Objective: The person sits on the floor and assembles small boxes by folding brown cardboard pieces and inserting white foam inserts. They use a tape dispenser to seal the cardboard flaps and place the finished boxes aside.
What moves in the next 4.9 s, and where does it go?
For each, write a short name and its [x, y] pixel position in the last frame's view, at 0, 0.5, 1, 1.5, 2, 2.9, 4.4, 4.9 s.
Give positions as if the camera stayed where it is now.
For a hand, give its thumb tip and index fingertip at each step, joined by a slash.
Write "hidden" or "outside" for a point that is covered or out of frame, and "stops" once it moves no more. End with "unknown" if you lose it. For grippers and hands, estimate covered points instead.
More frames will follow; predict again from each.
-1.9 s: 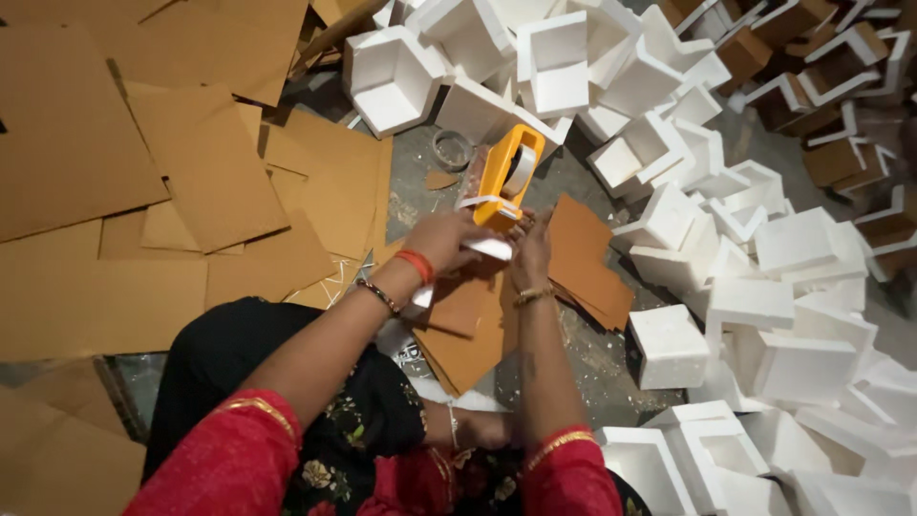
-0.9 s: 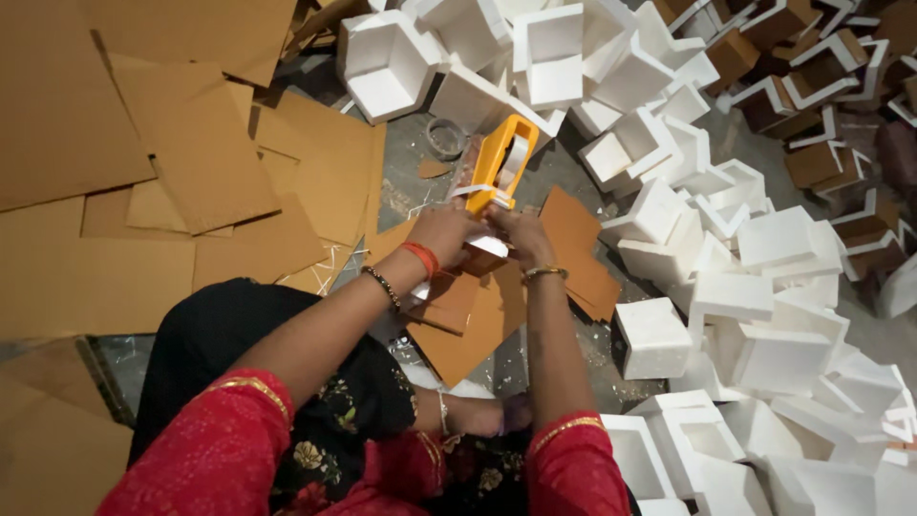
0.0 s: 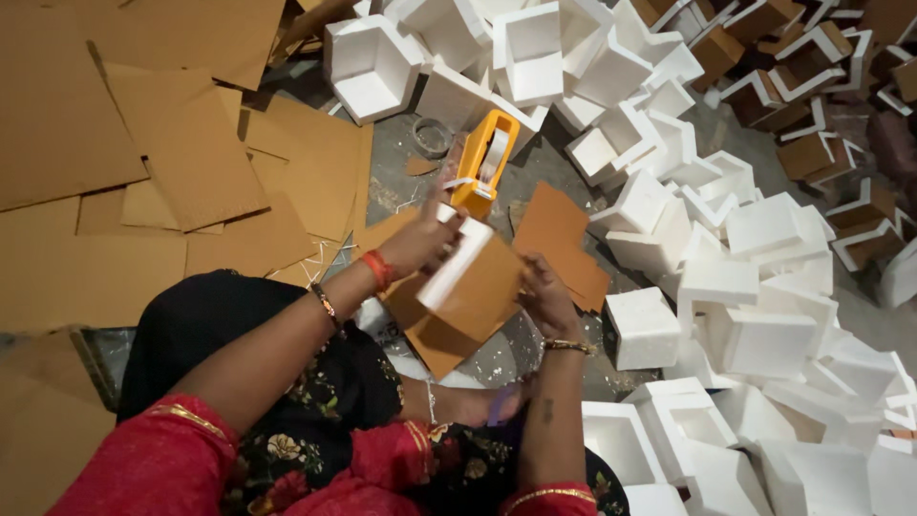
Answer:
foam corner covered with brown cardboard: [470, 277] [458, 290] [465, 298] [470, 302] [473, 359] hidden hidden hidden
white foam corner piece: [633, 204] [633, 204] [633, 204] [633, 204] [633, 204] [633, 204] [441, 314] [455, 304]
tan notched cardboard sheet: hidden hidden hidden hidden [430, 267] [453, 292] [440, 294] [444, 286]
left hand: [471, 229]/[451, 182] [459, 252]/[453, 234] [468, 261]/[455, 237] [476, 271]/[463, 237] [482, 376]/[529, 320] [425, 304]/[421, 258] [459, 283]/[441, 259] [454, 293]/[466, 258]
right hand: [525, 266]/[518, 258] [487, 196]/[490, 203] [473, 260]/[481, 262] [479, 223]/[478, 231] [520, 306]/[507, 301] [623, 271]/[632, 261] [476, 299]/[488, 273] [522, 284]/[538, 260]

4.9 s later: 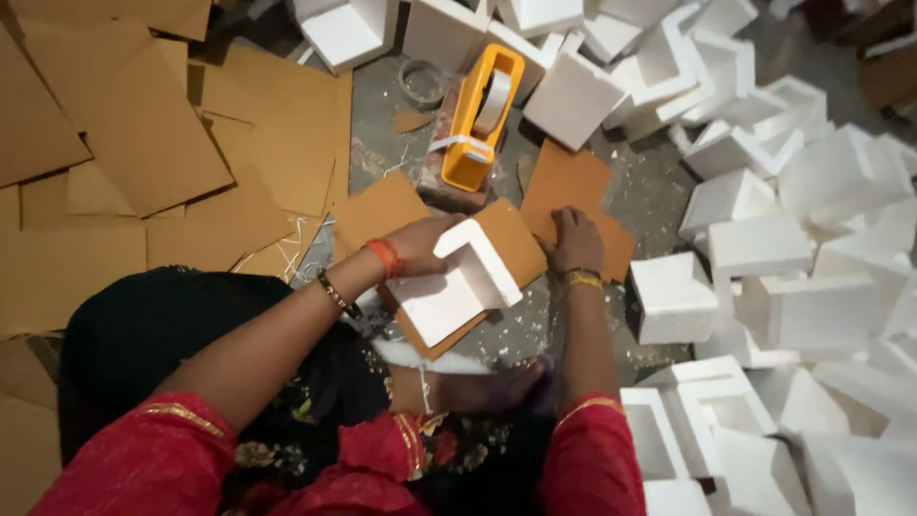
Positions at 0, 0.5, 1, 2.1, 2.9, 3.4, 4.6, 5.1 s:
white foam corner piece: [458, 277] [453, 281] [431, 294] [439, 281] [433, 210] [437, 209] [445, 178] [432, 236]
tan notched cardboard sheet: [444, 258] [441, 266] [406, 253] [474, 289] [424, 231] [426, 231] [433, 175] [419, 259]
orange-brown L-shaped cardboard piece: [573, 205] [681, 188] [481, 235] [424, 308] [423, 244] [429, 240] [451, 199] [420, 271]
left hand: [458, 261]/[472, 221] [444, 259]/[464, 216] [448, 246]/[463, 227] [430, 273]/[465, 230] [418, 197]/[440, 172] [423, 192]/[443, 164] [382, 142]/[407, 143] [444, 232]/[464, 207]
right hand: [536, 243]/[555, 216] [685, 241]/[696, 228] [498, 312]/[497, 286] [526, 284]/[543, 277] [497, 142]/[494, 154] [460, 216]/[474, 233] [516, 215]/[522, 201] [501, 158]/[494, 158]

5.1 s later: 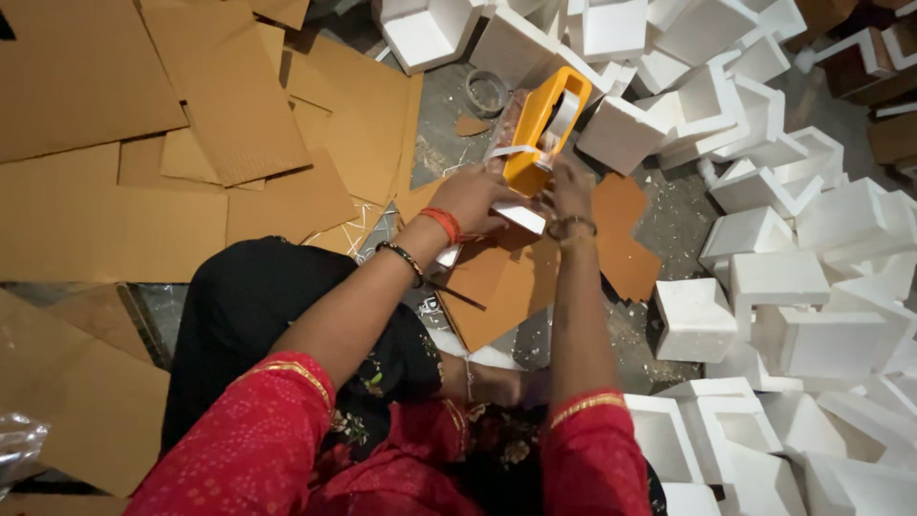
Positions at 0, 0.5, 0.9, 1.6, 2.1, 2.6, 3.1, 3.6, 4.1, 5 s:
white foam corner piece: [494, 229] [497, 226] [499, 227] [513, 182] [507, 231] [506, 226] [509, 227] [509, 230] [513, 216] [504, 225]
tan notched cardboard sheet: [484, 251] [486, 248] [490, 248] [508, 185] [493, 249] [493, 244] [495, 245] [496, 248] [497, 236] [490, 245]
orange-brown L-shaped cardboard piece: [483, 262] [486, 262] [487, 263] [521, 206] [490, 264] stops
left hand: [502, 227]/[525, 205] [503, 217]/[523, 192] [492, 214]/[523, 199] [516, 176]/[503, 138] [514, 225]/[533, 205] [515, 219]/[531, 198] [508, 219]/[535, 197] [512, 223]/[532, 198] [513, 202]/[530, 186] [504, 198]/[526, 197]
right hand: [557, 161]/[548, 161] [510, 233]/[527, 252] [539, 178]/[541, 188] [551, 232]/[554, 226] [573, 171]/[566, 168] [598, 201]/[579, 217] [565, 150]/[567, 153] [559, 140]/[556, 146] [559, 212]/[555, 220] [557, 190]/[542, 187]

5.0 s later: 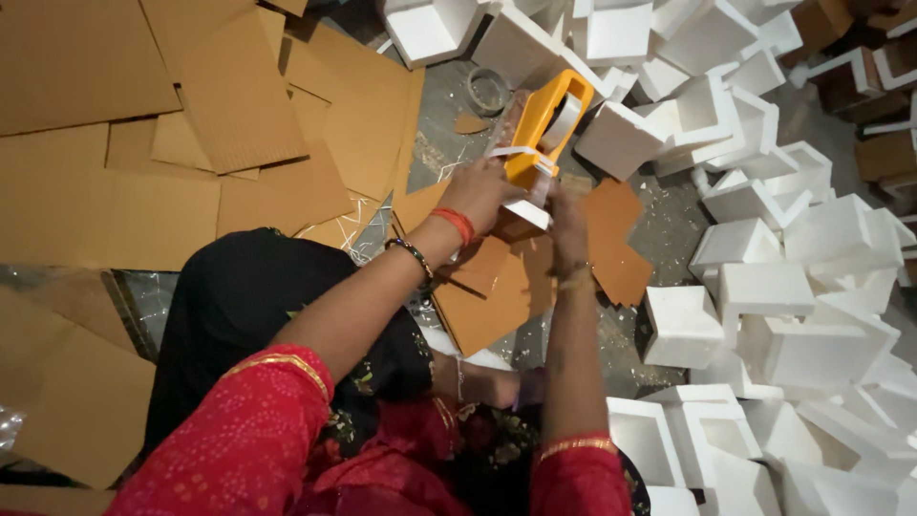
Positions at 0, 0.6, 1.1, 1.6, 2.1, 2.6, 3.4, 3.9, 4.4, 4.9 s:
white foam corner piece: [502, 225] [525, 269] [508, 223] [497, 245] [507, 251] [518, 263] [684, 226] hidden hidden hidden
tan notched cardboard sheet: [487, 244] [538, 252] [512, 244] [500, 250] [507, 254] [521, 269] [684, 226] hidden hidden hidden
orange-brown L-shaped cardboard piece: [486, 258] [498, 291] hidden hidden hidden hidden hidden hidden hidden hidden
white foam corner piece: [620, 139] [620, 139] [620, 139] [620, 139] [620, 139] [620, 139] [620, 139] [610, 115] [604, 192] [889, 171]
left hand: [503, 198]/[524, 197] [531, 272]/[556, 282] [541, 210]/[510, 136] [496, 199]/[492, 186] [523, 218]/[506, 189] [533, 248]/[520, 197] [506, 258]/[511, 230] [497, 259]/[506, 244] [494, 244]/[494, 232] [483, 249]/[479, 235]
right hand: [555, 192]/[539, 188] [559, 249]/[548, 235] [569, 242]/[562, 229] [553, 151]/[547, 156] [529, 224]/[528, 219] [551, 181]/[545, 189] [822, 214]/[813, 204] [605, 152]/[607, 132] [594, 271]/[593, 260] [814, 314]/[815, 295]

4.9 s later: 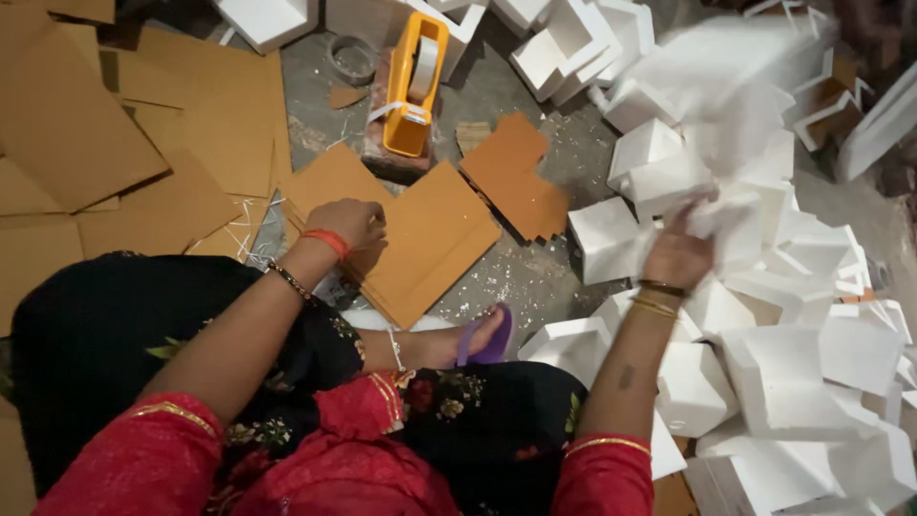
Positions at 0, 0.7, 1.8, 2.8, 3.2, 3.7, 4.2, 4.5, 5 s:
white foam corner piece: [724, 69] [828, 77] hidden hidden hidden hidden hidden hidden hidden
white foam corner piece: [702, 229] [713, 145] [417, 242] [403, 240] [409, 232] [415, 240] [399, 221] [396, 206] [389, 184]
tan notched cardboard sheet: [401, 239] [415, 254] [396, 242] [392, 263] [394, 251] [407, 243] [424, 220] [398, 222] [379, 204]
orange-brown L-shaped cardboard piece: [513, 178] [513, 178] [516, 182] [396, 224] [423, 252] [402, 264] [392, 249] [384, 235] [378, 223]
left hand: [383, 236]/[378, 224] [364, 236]/[329, 167] [405, 221]/[407, 187] [406, 204]/[416, 169] [411, 206]/[417, 187] [400, 239]/[416, 194] [369, 215]/[392, 167] [374, 205]/[368, 156] [392, 180]/[392, 144]
right hand: [701, 221]/[697, 203] [691, 200]/[722, 167] [505, 232]/[520, 192] [408, 290]/[398, 257] [399, 305]/[385, 267] [410, 285]/[409, 272] [469, 247]/[482, 238] [441, 232]/[448, 207] [430, 190]/[434, 171]

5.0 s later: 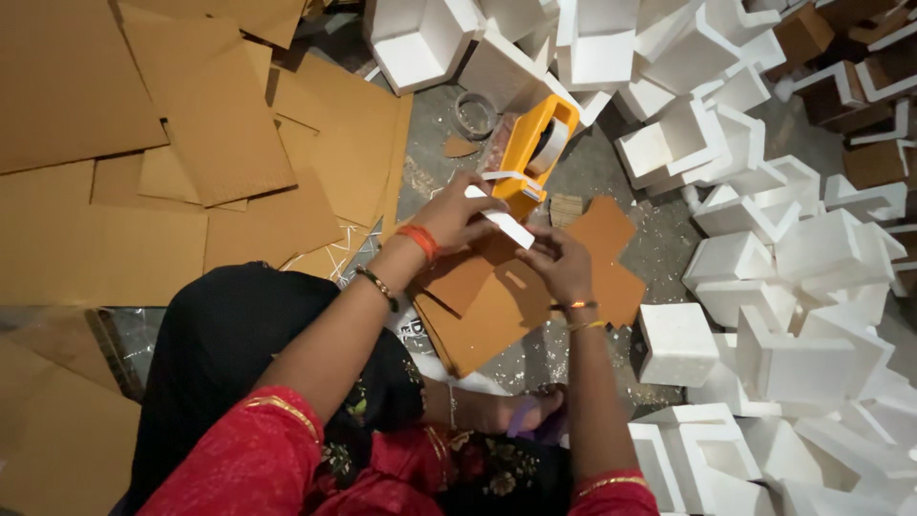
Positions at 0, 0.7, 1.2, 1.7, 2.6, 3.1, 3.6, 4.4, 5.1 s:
white foam corner piece: [487, 232] [488, 237] [490, 236] [497, 279] [475, 257] [474, 258] [476, 255] [513, 236] [472, 263]
tan notched cardboard sheet: [476, 251] [477, 259] [478, 258] [487, 280] [467, 278] [463, 276] [464, 276] [520, 226] [464, 276]
orange-brown L-shaped cardboard piece: [470, 268] [472, 273] [473, 272] [467, 296] [465, 292] [459, 290] [460, 289] [463, 291] [466, 294]
left hand: [492, 229]/[504, 197] [483, 232]/[500, 209] [469, 227]/[504, 207] [498, 268]/[537, 268] [481, 257]/[507, 230] [485, 251]/[504, 232] [478, 242]/[500, 227] [499, 267]/[510, 250] [496, 246]/[508, 231]
right hand: [524, 246]/[530, 227] [504, 246]/[513, 263] [522, 206]/[522, 200] [534, 258]/[524, 251] [544, 186]/[533, 181] [483, 263]/[493, 275] [516, 196]/[502, 203] [537, 269]/[542, 246] [533, 188]/[532, 194]

